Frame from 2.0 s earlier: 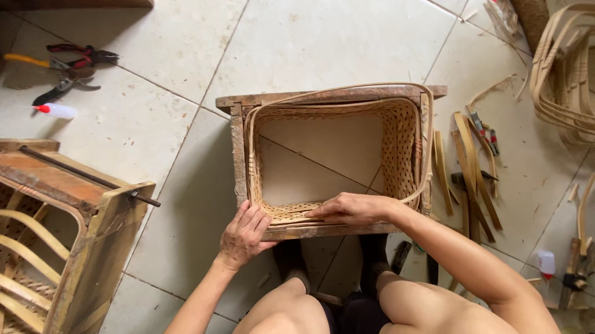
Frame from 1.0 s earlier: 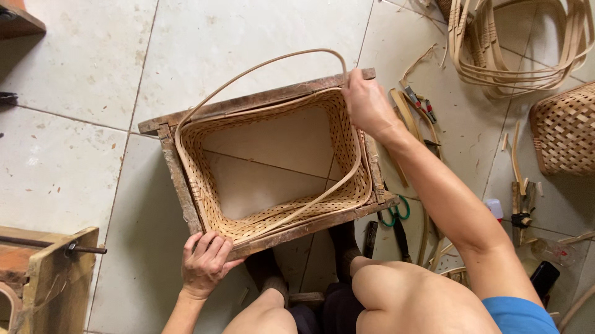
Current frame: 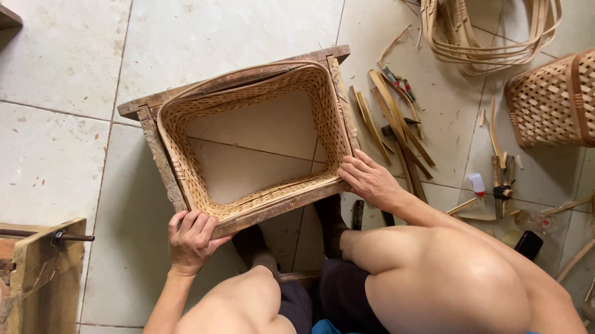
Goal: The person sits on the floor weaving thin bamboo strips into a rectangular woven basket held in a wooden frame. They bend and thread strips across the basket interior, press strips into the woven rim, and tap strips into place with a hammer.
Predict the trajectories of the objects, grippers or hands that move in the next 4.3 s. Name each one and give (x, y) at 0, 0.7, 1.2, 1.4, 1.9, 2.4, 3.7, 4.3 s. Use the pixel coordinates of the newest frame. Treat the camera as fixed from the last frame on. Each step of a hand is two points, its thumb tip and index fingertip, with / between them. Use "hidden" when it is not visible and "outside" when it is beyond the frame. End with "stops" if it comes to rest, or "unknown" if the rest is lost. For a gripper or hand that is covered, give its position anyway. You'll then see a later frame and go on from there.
thin bamboo rim hoop: (242, 71) (230, 81) (229, 70) (228, 71) (235, 90) (239, 115) (231, 98) (231, 98)
left hand: (230, 233)/(214, 220) (229, 239)/(209, 229) (227, 239)/(208, 227) (224, 238)/(205, 226) (143, 141)/(128, 139) (148, 141)/(125, 144) (231, 105)/(239, 92) (239, 97)/(241, 93)
right hand: (353, 187)/(339, 168) (332, 203)/(342, 180) (371, 193)/(346, 161) (334, 108)/(300, 94) (233, 84)/(230, 84) (235, 112)/(239, 109) (316, 96)/(329, 87) (335, 105)/(333, 101)

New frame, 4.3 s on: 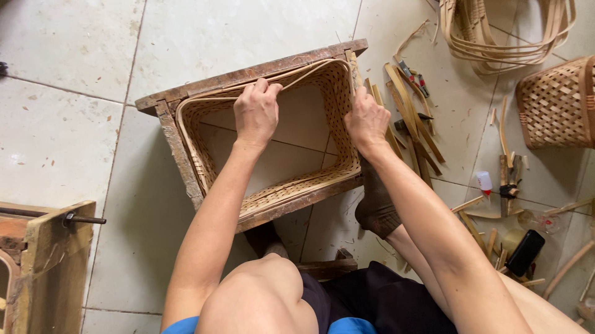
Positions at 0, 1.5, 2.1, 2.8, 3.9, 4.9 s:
woven basket in wooden frame: (266, 139) (265, 139) (273, 138) (272, 137) (233, 115) (261, 133)
thin bamboo rim hoop: (260, 93) (258, 94) (262, 90) (258, 83) (302, 90) (302, 90)
narrow bamboo strip: hidden hidden hidden hidden (420, 153) (539, 102)
left hand: (273, 93)/(276, 89) (270, 96)/(262, 93) (291, 89)/(257, 69) (291, 87)/(258, 71) (218, 201)/(210, 148) (326, 210)/(311, 195)
right hand: (361, 105)/(360, 101) (373, 177)/(352, 163) (277, 201)/(280, 190) (271, 187)/(278, 179) (426, 162)/(433, 154) (592, 56)/(568, 62)

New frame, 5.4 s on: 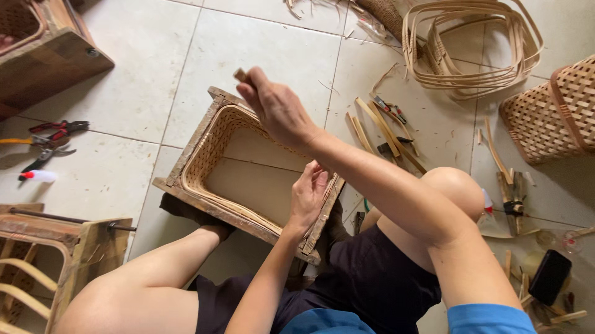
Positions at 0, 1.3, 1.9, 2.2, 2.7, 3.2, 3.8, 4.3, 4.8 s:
narrow bamboo strip: (279, 116) (264, 141) (269, 132) (254, 140) (277, 141) (267, 145) (264, 113) stops
wider bamboo strip: hidden hidden hidden hidden hidden (410, 158) (386, 46) (239, 145) (249, 153)
left hand: (326, 173)/(321, 159) (301, 159)/(304, 162) (306, 154)/(305, 159) (290, 155)/(297, 158) (312, 175)/(309, 173) (308, 192)/(307, 194) (307, 224)/(305, 218) (300, 190)/(299, 187) (304, 192)/(303, 189)
right hand: (242, 86)/(250, 89) (239, 135)/(240, 131) (268, 126)/(266, 114) (198, 129)/(224, 142) (211, 128)/(218, 122) (409, 171)/(416, 165) (361, 34)/(355, 22) (193, 122)/(210, 122) (207, 127)/(220, 128)

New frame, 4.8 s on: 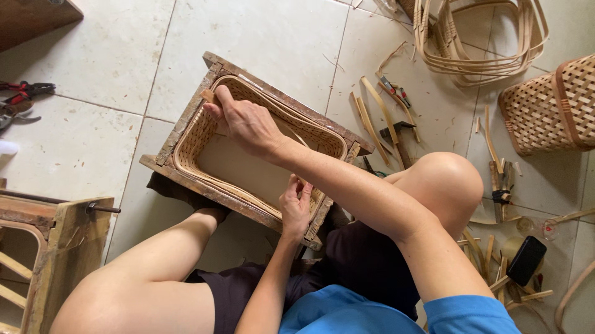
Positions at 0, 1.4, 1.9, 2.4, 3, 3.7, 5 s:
woven basket in wooden frame: (256, 156) (256, 156) (256, 156) (262, 117) (255, 105) (268, 119) (264, 115)
wider bamboo strip: (256, 137) (249, 145) (252, 144) (269, 104) stops
hammer with wooden handle: (402, 150) (402, 150) (402, 150) (402, 150) (402, 150) (403, 147) (382, 143)
left hand: (310, 180)/(308, 176) (294, 167)/(294, 167) (255, 147)/(254, 143) outside (236, 174)/(242, 145) (288, 164)/(282, 163) (295, 162)/(285, 163)
right hand: (210, 105)/(223, 106) (217, 133)/(215, 126) (305, 227)/(303, 203) (305, 190)/(297, 176) (442, 164)/(442, 159) (388, 145)/(403, 133) (366, 154)/(370, 139)

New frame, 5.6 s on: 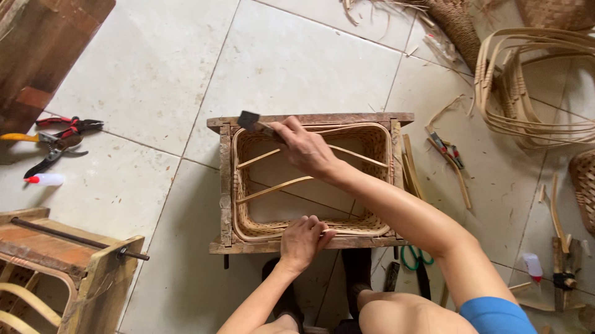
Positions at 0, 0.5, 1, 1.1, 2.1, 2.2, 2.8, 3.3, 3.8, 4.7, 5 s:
woven basket in wooden frame: (311, 183) (317, 178) (318, 175) (319, 175) (314, 177) (314, 177) (319, 171) stops
thin bamboo rim hoop: (321, 130) (321, 130) (321, 130) (321, 130) (321, 130) (321, 130) (321, 130) (321, 130) (321, 130) (314, 117) (311, 125)
narrow bamboo strip: (330, 147) (330, 147) (330, 147) (330, 147) (330, 147) (330, 147) (330, 147) (326, 141) (452, 141) (493, 170) (493, 170)
wider bamboo strip: (302, 179) (302, 179) (302, 179) (302, 179) (302, 179) (302, 179) (316, 167) (327, 147) (444, 153) (441, 245) (441, 245)
hammer with wooden handle: (293, 147) (284, 178) (294, 209) (298, 209) (418, 195) (421, 224) stops
left hand: (333, 231)/(321, 230) (336, 230)/(325, 228) (332, 231)/(323, 216) (333, 232)/(323, 216) (295, 208)/(284, 186) (257, 202)/(225, 178) (243, 203)/(222, 186) (245, 203)/(221, 185) (245, 197)/(222, 181) (245, 200)/(238, 184) (243, 200)/(235, 185)
right hand: (278, 140)/(273, 122) (265, 175)/(256, 159) (267, 221)/(254, 205) (278, 219)/(261, 201) (410, 195)/(424, 183) (417, 180)/(431, 170) (236, 203)/(254, 200) (239, 161)/(258, 162) (326, 112)/(324, 118) (310, 118)/(304, 117) (307, 129)/(306, 124)

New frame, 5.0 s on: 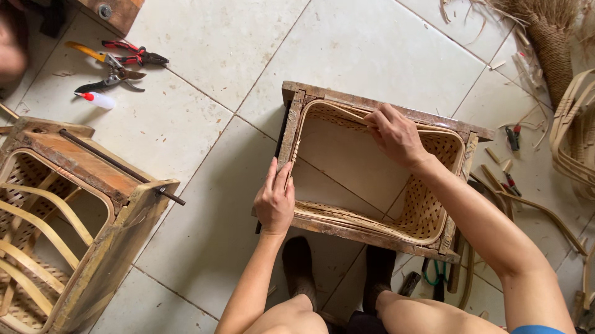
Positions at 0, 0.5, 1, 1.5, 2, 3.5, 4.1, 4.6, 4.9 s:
woven basket in wooden frame: (374, 172) (373, 174) (364, 172) (340, 161) (314, 148) (338, 191) (343, 189) stops
thin bamboo rim hoop: (379, 122) (392, 108) (571, 228) (537, 229) (524, 247) (524, 247) hidden hidden hidden
long knife with wooden handle: (439, 286) (439, 286) (439, 286) (439, 286) (450, 277) (426, 106) (348, 64) (339, 47) (331, 46)
left hand: (290, 180)/(288, 162) (289, 178)/(275, 162) (390, 247)/(406, 234) (343, 236)/(367, 229) (345, 249)/(345, 211) (264, 147)/(275, 133) (265, 151)/(277, 137) (272, 147)/(271, 140) (270, 145)/(255, 136)
right hand: (371, 125)/(372, 120) (394, 107)/(395, 103) outside (545, 258)/(538, 256) (427, 248)/(431, 238) (349, 121)/(360, 122) (319, 100)/(320, 96) (307, 107)/(311, 100) (313, 101)/(321, 94)

